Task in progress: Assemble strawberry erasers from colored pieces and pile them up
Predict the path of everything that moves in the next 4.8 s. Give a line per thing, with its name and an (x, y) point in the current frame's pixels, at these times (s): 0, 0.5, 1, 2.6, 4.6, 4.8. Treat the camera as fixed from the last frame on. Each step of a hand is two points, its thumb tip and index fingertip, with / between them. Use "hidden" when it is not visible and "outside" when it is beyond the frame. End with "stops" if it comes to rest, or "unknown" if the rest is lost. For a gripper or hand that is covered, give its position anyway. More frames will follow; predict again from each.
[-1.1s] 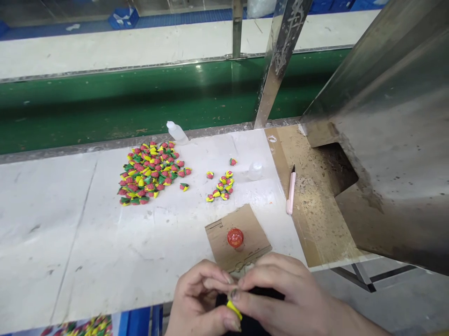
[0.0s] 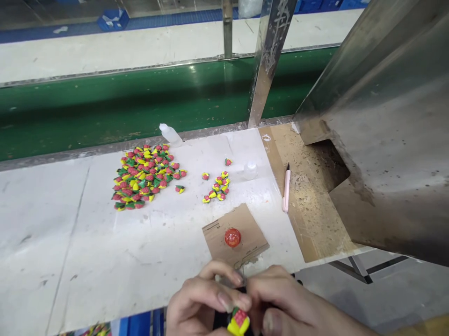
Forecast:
red, yellow and green strawberry eraser: (239, 322) (242, 321) (242, 326) hidden (195, 213) (195, 213)
red, yellow and green strawberry eraser: hidden hidden hidden hidden (260, 319) (279, 311)
small yellow eraser piece: hidden hidden hidden hidden (264, 326) (282, 315)
left hand: outside/(227, 308) outside/(250, 302) outside/(252, 330) unknown
right hand: (264, 335)/(259, 323) (252, 317)/(266, 335) (256, 324)/(266, 335) outside/(261, 335) outside/(241, 314) outside/(264, 312)

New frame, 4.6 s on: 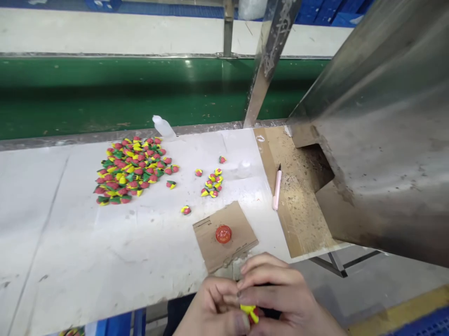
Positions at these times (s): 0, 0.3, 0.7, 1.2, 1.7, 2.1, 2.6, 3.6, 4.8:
red, yellow and green strawberry eraser: (250, 311) (267, 304) (271, 315) (274, 278) (280, 260) (278, 262) (279, 263) (281, 261) (267, 284)
small yellow eraser piece: (254, 317) (274, 306) hidden hidden hidden hidden hidden hidden (277, 286)
left hand: (248, 324)/(254, 311) (267, 312)/(269, 311) (263, 326)/(267, 310) (274, 284)/(280, 278) (278, 263)/(288, 263) (278, 267)/(278, 258) (278, 267)/(282, 261) (285, 266)/(282, 256) unknown
right hand: outside/(232, 306) (269, 332)/(253, 305) (279, 329)/(256, 316) (282, 286)/(265, 267) (287, 260)/(274, 257) (285, 268)/(275, 250) (286, 263)/(278, 250) (290, 256)/(277, 249) (269, 308)/(256, 283)

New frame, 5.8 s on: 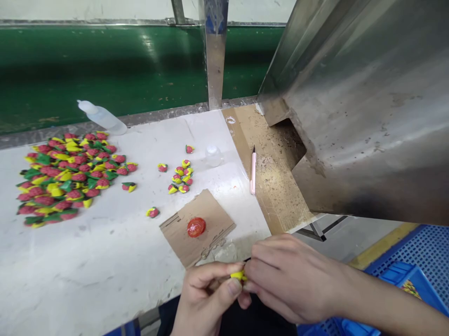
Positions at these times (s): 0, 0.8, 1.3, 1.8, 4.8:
red, yellow and green strawberry eraser: (238, 276) (223, 272) (220, 278) (160, 274) (146, 191)
small yellow eraser piece: (244, 278) (278, 257) (281, 199) stops
brown cardboard square: (197, 229) (197, 229) (197, 229) (196, 229) (212, 234)
round red glue cap: (196, 227) (196, 227) (196, 227) (193, 228) (208, 234)
left hand: (236, 286)/(238, 270) (222, 263)/(227, 258) (211, 270)/(224, 263) (165, 274)/(168, 271) (132, 206)/(134, 191)
right hand: (246, 282)/(252, 296) (273, 254)/(288, 269) (279, 200)/(281, 202) (225, 245)/(215, 209) unknown

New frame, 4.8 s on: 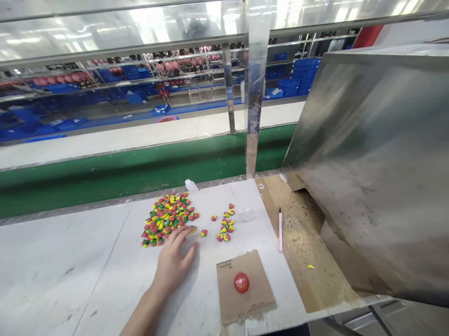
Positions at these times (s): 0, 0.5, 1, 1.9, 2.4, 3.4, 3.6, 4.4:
red, yellow and green strawberry eraser: (204, 233) (200, 238) (212, 283) (222, 311) hidden hidden (217, 326) (208, 295)
small yellow eraser piece: hidden hidden hidden (244, 318) (245, 321) hidden hidden (247, 279)
left hand: (196, 242)/(198, 232) (206, 238)/(203, 236) (214, 278)/(222, 281) (239, 327)/(248, 310) (241, 321)/(246, 314) outside/(240, 327) outside/(241, 331) (216, 292)/(219, 287)

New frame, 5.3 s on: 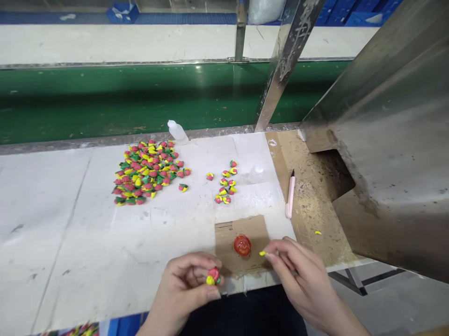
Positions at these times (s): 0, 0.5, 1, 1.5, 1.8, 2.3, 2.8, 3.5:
red, yellow and green strawberry eraser: (213, 277) (229, 302) (231, 302) (235, 303) (237, 304) (246, 319) outside (256, 309)
small yellow eraser piece: (262, 253) (236, 297) (240, 295) (242, 302) (241, 307) (252, 321) outside (261, 313)
left hand: (224, 289)/(217, 267) (237, 335)/(222, 293) (241, 334)/(226, 291) (243, 334)/(231, 290) (244, 332)/(233, 293) outside/(251, 316) outside/(271, 327) outside/(265, 291)
right hand: (267, 253)/(263, 261) (245, 296)/(242, 304) (253, 293)/(247, 305) (257, 294)/(251, 307) (258, 296)/(246, 310) (246, 315)/(260, 312) outside (262, 323)/(261, 333)

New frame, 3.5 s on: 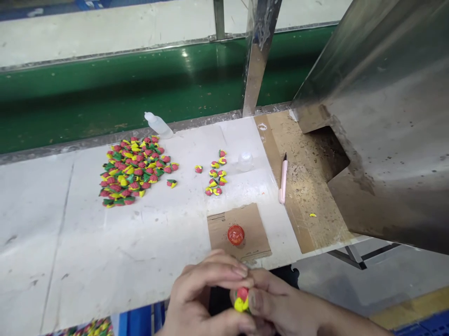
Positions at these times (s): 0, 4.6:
left hand: outside/(248, 283) outside/(239, 313)
right hand: (244, 315)/(251, 320) (232, 309)/(229, 295)

